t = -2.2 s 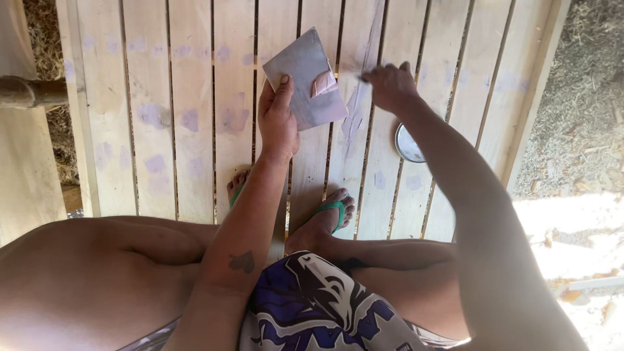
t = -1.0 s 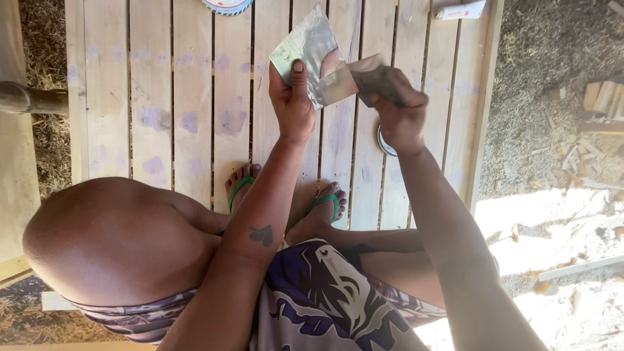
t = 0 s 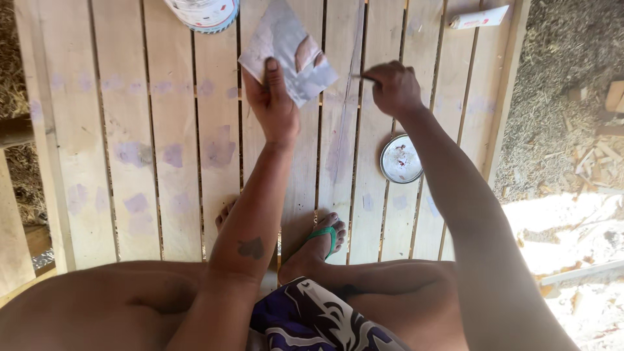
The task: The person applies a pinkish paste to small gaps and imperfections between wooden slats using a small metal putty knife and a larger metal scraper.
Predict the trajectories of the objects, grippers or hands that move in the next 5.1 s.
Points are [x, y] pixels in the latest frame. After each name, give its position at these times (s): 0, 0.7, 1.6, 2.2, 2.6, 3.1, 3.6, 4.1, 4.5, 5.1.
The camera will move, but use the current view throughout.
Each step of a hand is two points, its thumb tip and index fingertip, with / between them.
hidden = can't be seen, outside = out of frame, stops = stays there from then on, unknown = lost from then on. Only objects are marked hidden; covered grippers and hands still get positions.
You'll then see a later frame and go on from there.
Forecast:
large metal scraper: [288, 54] [280, 74] [293, 95] [300, 76] [333, 47] [288, 93] [291, 100] [300, 110] [294, 103] [286, 114]
small metal putty knife: [365, 76] [355, 95] [334, 152] [359, 118] [377, 75] outside [361, 6] [361, 60] [369, 26] [359, 48]
left hand: [272, 68]/[263, 48] [262, 80]/[258, 64] [275, 101]/[274, 86] [280, 86]/[282, 69] [320, 51]/[323, 38] [272, 91]/[273, 80] [277, 99]/[279, 88] [286, 106]/[289, 94] [278, 103]/[281, 89] [272, 111]/[273, 98]
right hand: [378, 83]/[362, 77] [362, 101]/[352, 96] [339, 155]/[334, 150] [362, 130]/[351, 112] [377, 91]/[365, 82] outside [372, 18]/[358, 3] [362, 73]/[351, 55] [377, 37]/[370, 29] unknown

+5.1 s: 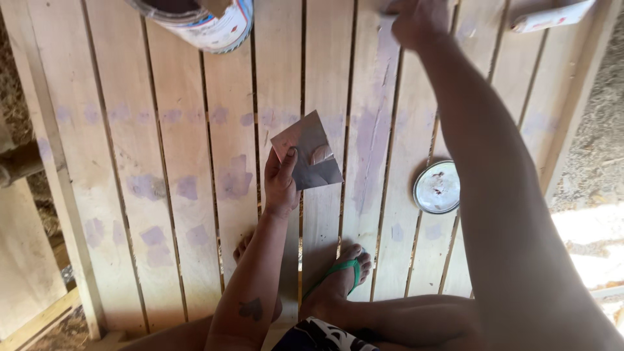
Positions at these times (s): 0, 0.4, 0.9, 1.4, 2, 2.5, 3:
large metal scraper: [307, 151] [322, 150] [312, 135] [277, 140] [275, 134] [283, 137] [295, 135]
small metal putty knife: [392, 63] [382, 83] [406, 148] [411, 123] [417, 96] [409, 95] hidden
left hand: [291, 149]/[293, 133] [302, 150]/[305, 133] [289, 152]/[286, 125] [249, 159]/[246, 132] [249, 148]/[246, 127] [259, 150]/[258, 131] [273, 141]/[272, 124]

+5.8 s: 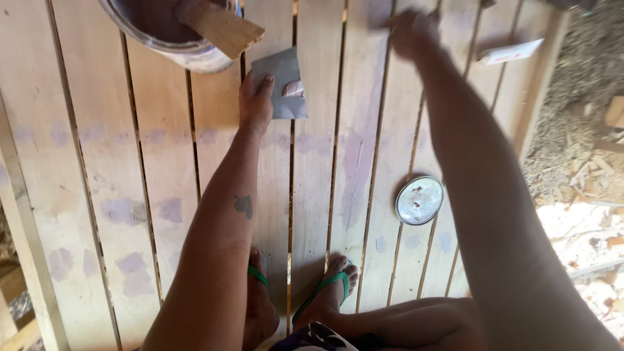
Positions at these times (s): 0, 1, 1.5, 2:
large metal scraper: [280, 84] [350, 281] outside [325, 307]
small metal putty knife: hidden [454, 262] [406, 327] outside
left hand: [270, 75]/[268, 65] [316, 297]/[320, 258] outside [303, 307]/[303, 272]

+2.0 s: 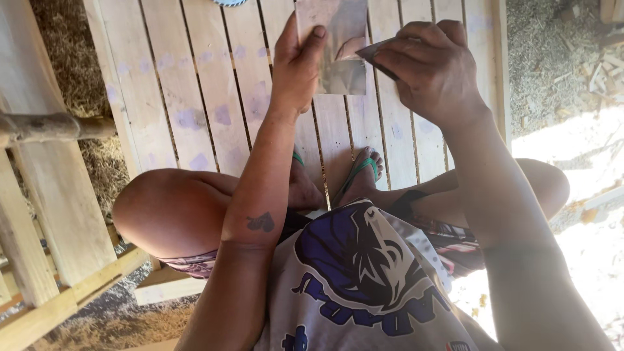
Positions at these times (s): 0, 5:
large metal scraper: [333, 41] [282, 255]
small metal putty knife: [380, 57] [445, 200]
left hand: [317, 32]/[312, 7] [210, 272]/[227, 237]
right hand: [394, 66]/[377, 64] [448, 192]/[441, 179]

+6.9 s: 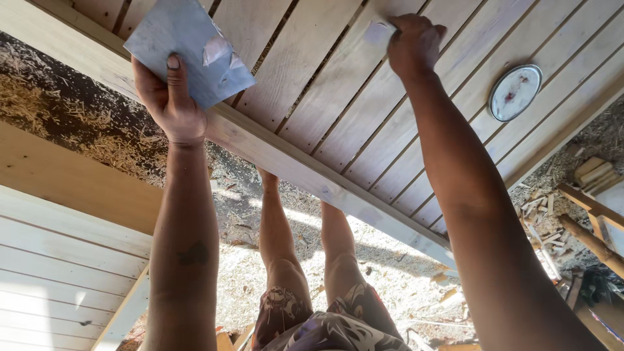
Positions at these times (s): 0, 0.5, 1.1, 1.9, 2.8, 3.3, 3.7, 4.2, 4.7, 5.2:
large metal scraper: [189, 51] [193, 50] [190, 41] [270, 72] outside outside outside [44, 2] [241, 114] [168, 88]
small metal putty knife: [390, 26] hidden hidden [401, 108] hidden hidden hidden [138, 2] [269, 81] [284, 75]
left hand: [167, 58]/[153, 35] [176, 57]/[167, 35] [174, 54]/[170, 37] [247, 89]/[243, 64] outside outside outside [17, 23]/[14, 11] [214, 115]/[222, 97] [159, 108]/[142, 80]

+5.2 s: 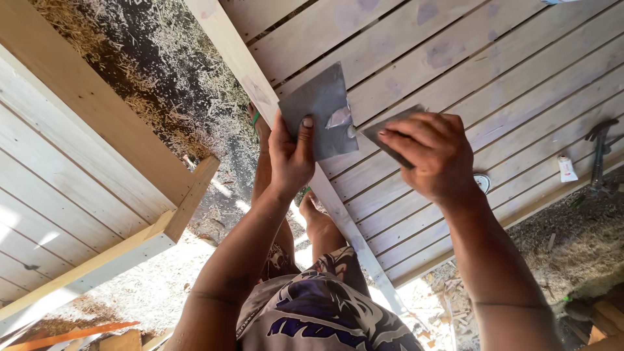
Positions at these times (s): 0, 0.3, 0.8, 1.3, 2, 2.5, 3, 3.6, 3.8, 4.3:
large metal scraper: [319, 112] [325, 90] [163, 10] [168, 26] [170, 14] [173, 16] [175, 18] [271, 63] [288, 121] [423, 231]
small metal putty knife: [392, 135] [367, 135] [332, 22] [266, 6] [233, 1] [259, 9] [262, 16] [363, 72] [369, 137] [464, 219]
left hand: [308, 120]/[305, 101] [316, 101]/[310, 80] [151, 36]/[143, 20] [157, 46]/[148, 31] [159, 36]/[150, 21] [161, 35]/[151, 21] [160, 36]/[149, 19] [248, 82]/[237, 57] [259, 139]/[252, 115] [405, 227]/[408, 202]
right hand: [400, 143]/[389, 136] [379, 144]/[361, 133] [327, 22]/[324, 12] [277, 3]/[256, 1] outside [255, 38]/[247, 32] [255, 41]/[247, 36] [355, 89]/[352, 59] [379, 149]/[359, 127] [515, 166]/[451, 112]

